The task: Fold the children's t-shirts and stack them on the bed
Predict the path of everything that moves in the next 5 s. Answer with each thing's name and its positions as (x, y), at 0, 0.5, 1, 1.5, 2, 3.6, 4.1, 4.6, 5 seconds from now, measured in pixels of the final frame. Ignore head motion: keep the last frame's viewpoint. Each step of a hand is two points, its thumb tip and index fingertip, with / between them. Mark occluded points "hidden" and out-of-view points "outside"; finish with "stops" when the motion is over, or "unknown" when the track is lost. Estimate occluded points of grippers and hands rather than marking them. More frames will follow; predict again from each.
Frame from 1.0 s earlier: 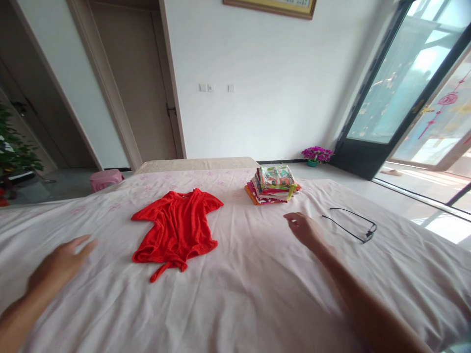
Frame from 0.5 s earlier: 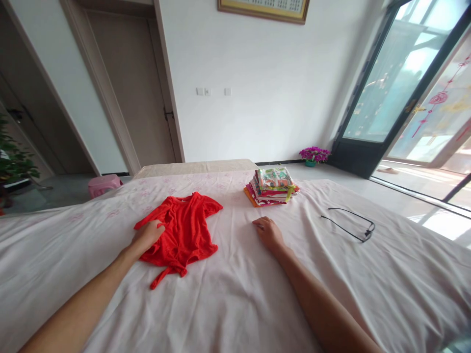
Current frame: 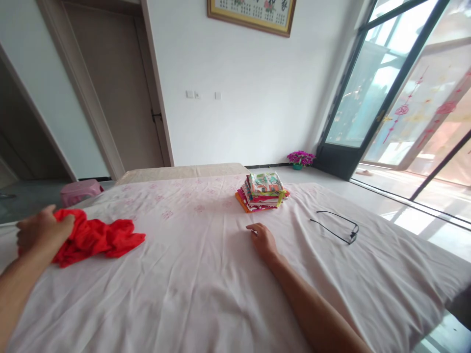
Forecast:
bright red t-shirt: (92, 238) (87, 239) (79, 237) (68, 218) stops
white t-shirt with lime trim: (266, 182) (265, 182) (224, 208) (207, 243) (194, 241) hidden hidden (93, 235) (93, 235)
white printed t-shirt with coral trim: hidden hidden (255, 190) (255, 190) (255, 190) (256, 188) (221, 215) (212, 234) (208, 224)
left hand: (69, 214)/(49, 208) (121, 243)/(115, 240) (121, 240)/(116, 233) (210, 244)/(212, 239) (182, 237)/(184, 234) unknown
right hand: (254, 235)/(246, 229) (262, 194)/(260, 185) (235, 193)/(234, 201) (202, 222)/(200, 225) (226, 219)/(226, 213) (261, 202)/(254, 193) (243, 192)/(239, 190) (227, 228)/(227, 221) (242, 209)/(241, 212)

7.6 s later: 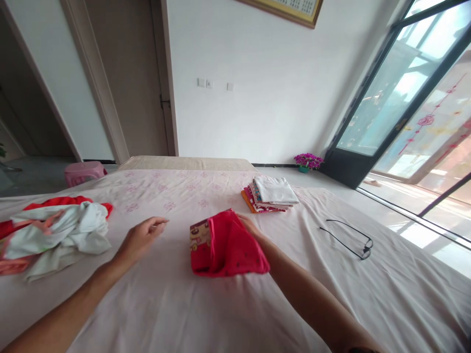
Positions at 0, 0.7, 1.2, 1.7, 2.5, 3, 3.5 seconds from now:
pink polka-dot cartoon t-shirt: (227, 245) (215, 242) (170, 244) (134, 234) (91, 233) (69, 232) (69, 232)
plain white t-shirt: (274, 190) (274, 190) (274, 190) (274, 190) (275, 188) (221, 213) (203, 230)
left hand: (164, 226)/(167, 223) (180, 224)/(177, 225) (146, 194)/(147, 195) (60, 163)/(67, 167) unknown
right hand: (228, 216)/(229, 220) (240, 201)/(242, 208) (217, 228)/(213, 212) (230, 208)/(224, 206) (272, 199)/(269, 196) (243, 188)/(244, 194) (225, 200)/(225, 202)

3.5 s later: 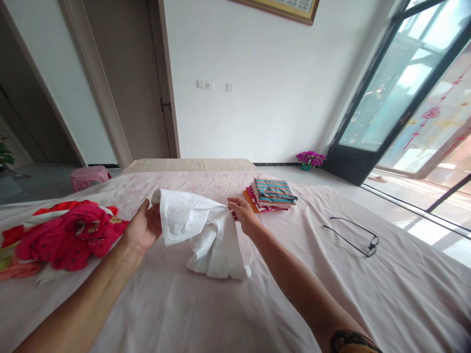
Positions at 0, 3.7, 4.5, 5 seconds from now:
plain white t-shirt: (206, 230) (89, 254) stops
teal and orange striped t-shirt: (274, 190) hidden hidden (59, 235)
white t-shirt with red stripes: hidden (277, 192) (270, 191) (255, 193)
right hand: (227, 200)/(227, 203) (249, 192)/(248, 192) (268, 193)/(267, 195) (263, 177)/(260, 182)

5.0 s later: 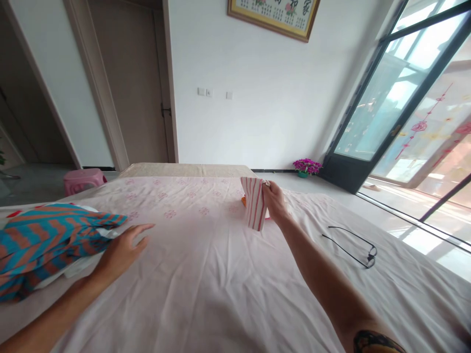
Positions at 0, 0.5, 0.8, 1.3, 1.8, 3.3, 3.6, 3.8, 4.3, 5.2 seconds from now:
white t-shirt with red stripes: (255, 201) (217, 246) (211, 248) (209, 222) (201, 242) hidden (75, 217) (60, 220) (56, 226) (56, 226)
pale pink t-shirt with black print: hidden (269, 200) (269, 200) (269, 200) (269, 200) (269, 197) (270, 197) (245, 193) (204, 256) (205, 252)
left hand: (153, 238)/(155, 229) (190, 247)/(193, 239) (196, 242)/(195, 236) (166, 222)/(164, 221) (165, 226)/(161, 229) unknown

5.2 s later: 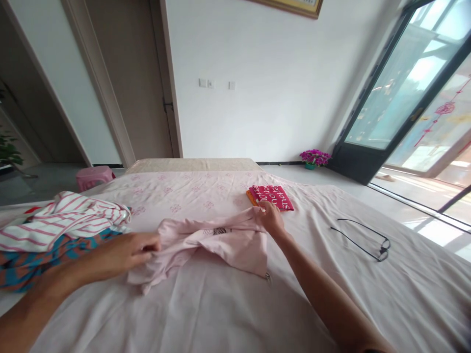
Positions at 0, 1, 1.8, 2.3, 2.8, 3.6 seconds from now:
pale pink t-shirt with black print: (210, 245) (209, 240) (189, 232) (146, 225) (93, 218) (75, 222)
dark red t-shirt with white lettering: (272, 197) (272, 197) (272, 197) (273, 197) (242, 190) (225, 229)
left hand: (151, 256)/(155, 258) (169, 248)/(179, 239) (180, 239)/(181, 229) unknown
right hand: (259, 211)/(256, 206) (223, 222)/(224, 218) (243, 220)/(239, 220) (265, 205)/(266, 197) (264, 182)/(262, 183) (232, 211)/(233, 217)

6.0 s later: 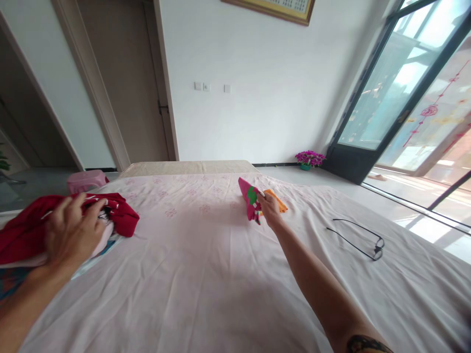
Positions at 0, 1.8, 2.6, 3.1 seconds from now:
magenta t-shirt with green print: (251, 199) hidden (217, 240) (217, 241)
left hand: (113, 221)/(120, 207) (148, 247)/(159, 238) stops

